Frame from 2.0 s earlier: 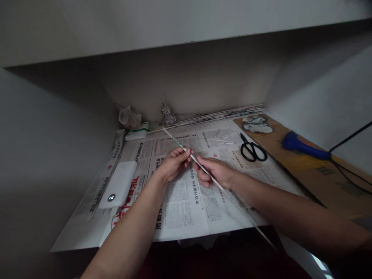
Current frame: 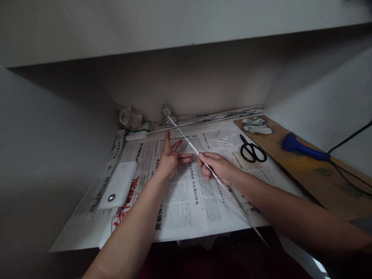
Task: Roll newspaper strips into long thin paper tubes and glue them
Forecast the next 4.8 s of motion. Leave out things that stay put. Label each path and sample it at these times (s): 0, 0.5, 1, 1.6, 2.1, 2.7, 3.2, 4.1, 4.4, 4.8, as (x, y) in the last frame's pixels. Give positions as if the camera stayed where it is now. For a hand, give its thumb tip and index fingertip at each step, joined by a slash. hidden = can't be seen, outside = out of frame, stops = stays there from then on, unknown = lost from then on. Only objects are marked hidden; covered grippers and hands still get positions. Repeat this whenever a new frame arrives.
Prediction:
long thin rolled newspaper tube: (214, 175) (223, 176) (223, 199) (224, 196) (223, 185) (218, 179) (220, 183) (218, 185) (220, 187) (223, 187)
left hand: (184, 152)/(168, 133) (186, 151)/(175, 128) (202, 178)/(185, 149) (171, 178)/(174, 176) (203, 153)/(196, 156) (196, 154)/(195, 156) stops
right hand: (200, 153)/(201, 164) (205, 146)/(206, 157) (201, 170)/(207, 187) (200, 166)/(202, 178) (197, 160)/(201, 169) (199, 155)/(198, 168) (199, 157)/(201, 170) (196, 159)/(198, 170) (197, 159)/(202, 172) (199, 157)/(203, 170)

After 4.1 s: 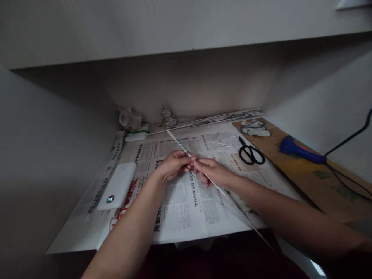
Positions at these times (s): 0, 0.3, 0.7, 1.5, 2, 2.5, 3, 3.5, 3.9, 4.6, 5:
long thin rolled newspaper tube: (216, 187) (219, 188) (221, 189) (223, 192) stops

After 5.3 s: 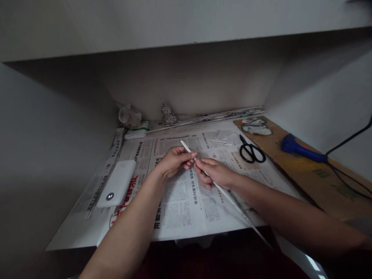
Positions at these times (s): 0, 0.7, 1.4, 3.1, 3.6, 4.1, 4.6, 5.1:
long thin rolled newspaper tube: (224, 193) (223, 191) (236, 199) (210, 121) hidden hidden hidden hidden
left hand: (197, 155)/(194, 156) (194, 152)/(192, 153) (188, 146)/(189, 148) (172, 140)/(174, 138) (170, 134)/(177, 145) (162, 135)/(168, 145) (106, 170)/(103, 169) (110, 165)/(107, 165)
right hand: (197, 159)/(201, 171) (198, 157)/(200, 170) (198, 159)/(205, 176) (226, 115)/(222, 115) (199, 146)/(198, 149) (198, 150)/(197, 152) stops

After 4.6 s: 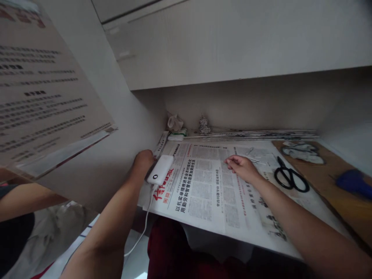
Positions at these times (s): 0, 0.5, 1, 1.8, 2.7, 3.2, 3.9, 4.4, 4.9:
newspaper strip with red stamp: hidden hidden hidden hidden (236, 156) (237, 156) (231, 163) (227, 160) (224, 160)
left hand: (155, 159)/(152, 158) (158, 156)/(155, 156) (165, 140)/(164, 137) unknown
right hand: (227, 161)/(226, 163) (227, 161)/(226, 163) (227, 160)/(226, 163) (227, 159)/(226, 162) (235, 152)/(233, 153) (238, 150)/(238, 155) (240, 157)/(239, 155) (231, 155)/(229, 156) (228, 163)/(228, 167)

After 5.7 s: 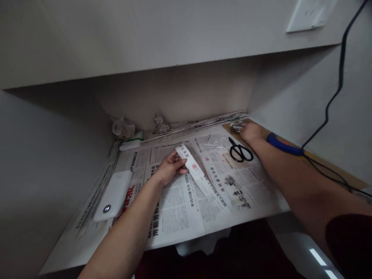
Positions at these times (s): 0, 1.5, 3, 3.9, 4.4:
newspaper strip with red stamp: (185, 154) (185, 144) (196, 144) (194, 145) (186, 151)
plain-edged newspaper strip: hidden hidden (160, 157) (113, 165) hidden
left hand: (188, 161)/(186, 153) (184, 160)/(182, 163) (149, 137)/(146, 139) (151, 162)/(154, 149) (162, 146)/(161, 144)
right hand: (235, 128)/(237, 130) (198, 147)/(204, 151) (205, 141)/(204, 143) (203, 143)/(203, 144) (199, 165)/(194, 163)

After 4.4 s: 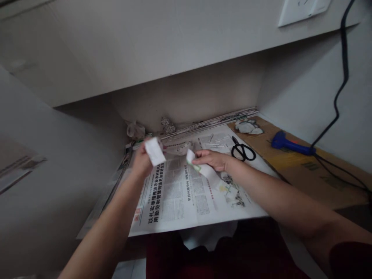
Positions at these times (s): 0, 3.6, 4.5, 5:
newspaper strip with red stamp: (183, 151) (217, 147) (195, 192) (200, 191)
left hand: (161, 147)/(160, 145) (234, 113)/(226, 124) (184, 147)/(185, 146) (190, 149)/(194, 148)
right hand: (194, 164)/(191, 161) (188, 164)/(184, 168) (193, 153)/(197, 159) (242, 131)/(243, 132)

